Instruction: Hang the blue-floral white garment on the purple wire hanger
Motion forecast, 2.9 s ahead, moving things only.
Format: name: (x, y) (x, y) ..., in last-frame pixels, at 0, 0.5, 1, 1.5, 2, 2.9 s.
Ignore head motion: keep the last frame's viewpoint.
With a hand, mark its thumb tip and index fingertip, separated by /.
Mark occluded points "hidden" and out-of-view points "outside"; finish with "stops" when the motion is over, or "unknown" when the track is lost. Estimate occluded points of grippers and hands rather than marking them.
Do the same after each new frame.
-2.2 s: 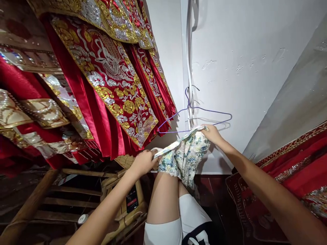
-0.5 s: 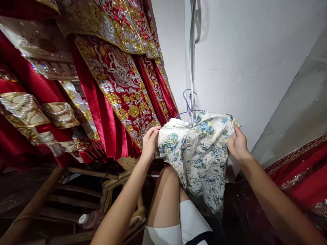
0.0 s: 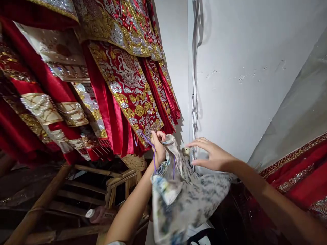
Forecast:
blue-floral white garment: (186, 194) (193, 154) (192, 153) (190, 153) (200, 148) (202, 153)
purple wire hanger: (162, 160) (195, 121) (197, 123) stops
right hand: (193, 164)/(186, 150) (210, 138)/(217, 122) (203, 163)/(203, 149) (202, 171)/(203, 182) (199, 169)/(200, 177) (199, 122)/(200, 128)

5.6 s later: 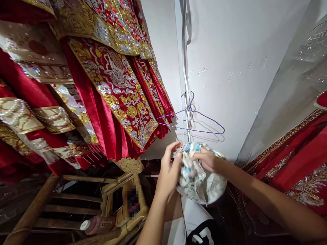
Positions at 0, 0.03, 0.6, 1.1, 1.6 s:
blue-floral white garment: (200, 176) (200, 179) (221, 195) (199, 162) (193, 156)
purple wire hanger: (190, 121) (190, 121) (190, 121) (190, 121) (203, 122)
left hand: (183, 154)/(185, 145) (181, 151)/(185, 142) (202, 228)/(205, 225) (173, 168)/(169, 167) (168, 141)/(163, 146)
right hand: (189, 164)/(184, 157) (189, 164)/(184, 157) (216, 174)/(215, 179) (203, 134)/(195, 125) (213, 137)/(206, 134)

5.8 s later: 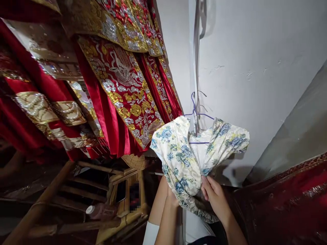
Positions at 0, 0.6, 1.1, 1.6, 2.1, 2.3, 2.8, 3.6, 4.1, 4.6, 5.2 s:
blue-floral white garment: (194, 160) (192, 159) (194, 157) (204, 156) (208, 152) (206, 155) (198, 150) (202, 176) (199, 191) (197, 178) (195, 166)
left hand: (172, 173)/(187, 172) (190, 188)/(187, 170) (170, 172)/(165, 169) (200, 183)/(198, 189) (202, 178)/(200, 180) (190, 140)/(190, 134) (172, 124)/(174, 126) (174, 165)/(176, 169) (218, 194)/(224, 199) (190, 172)/(198, 152) (171, 161)/(172, 160)
right hand: (201, 176)/(204, 189) (194, 173)/(199, 183) (195, 177)/(199, 187) (201, 175)/(202, 184) (198, 130)/(195, 136) (201, 138)/(201, 144) (195, 140)/(199, 148) (202, 174)/(201, 187) (212, 178)/(204, 181) unknown

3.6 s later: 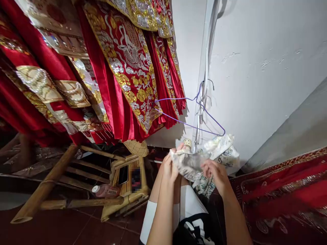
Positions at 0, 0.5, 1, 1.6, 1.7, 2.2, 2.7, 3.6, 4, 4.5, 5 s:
blue-floral white garment: (204, 163) (202, 176) (200, 165) (198, 154) (192, 151) (219, 159) (215, 165) (202, 151) (204, 154) (205, 150) (206, 147)
purple wire hanger: (193, 114) (193, 114) (193, 114) (193, 114) (193, 114) (215, 118) (221, 120) (222, 117) (222, 116) (214, 115) (205, 114)
left hand: (178, 152)/(180, 156) (222, 178)/(227, 183) (198, 158)/(204, 141) (174, 149)/(175, 148) (169, 144)/(170, 145) (190, 148)/(191, 144) (184, 151)/(183, 153) (177, 132)/(178, 132) (184, 117)/(187, 118) unknown
right hand: (205, 162)/(203, 173) (214, 166)/(205, 168) unknown

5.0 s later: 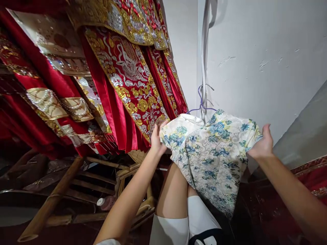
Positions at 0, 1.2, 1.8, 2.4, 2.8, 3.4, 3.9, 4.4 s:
blue-floral white garment: (211, 153) (180, 192) (204, 159) (195, 149) (192, 145) (206, 144) (205, 146) (203, 148)
purple wire hanger: (205, 120) (176, 180) (218, 129) (212, 118) stops
left hand: (158, 123)/(172, 123) (188, 141)/(184, 133) unknown
right hand: (256, 121)/(232, 124) (226, 153)/(219, 142) (234, 141)/(238, 117) (201, 177)/(196, 167) (205, 167)/(207, 178) (202, 174)/(204, 183) (205, 140)/(203, 146) (207, 116)/(204, 123)

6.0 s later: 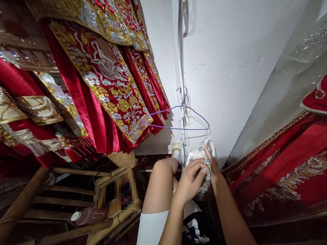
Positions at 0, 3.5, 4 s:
blue-floral white garment: (200, 162) hidden (187, 148)
purple wire hanger: (180, 118) hidden (187, 120)

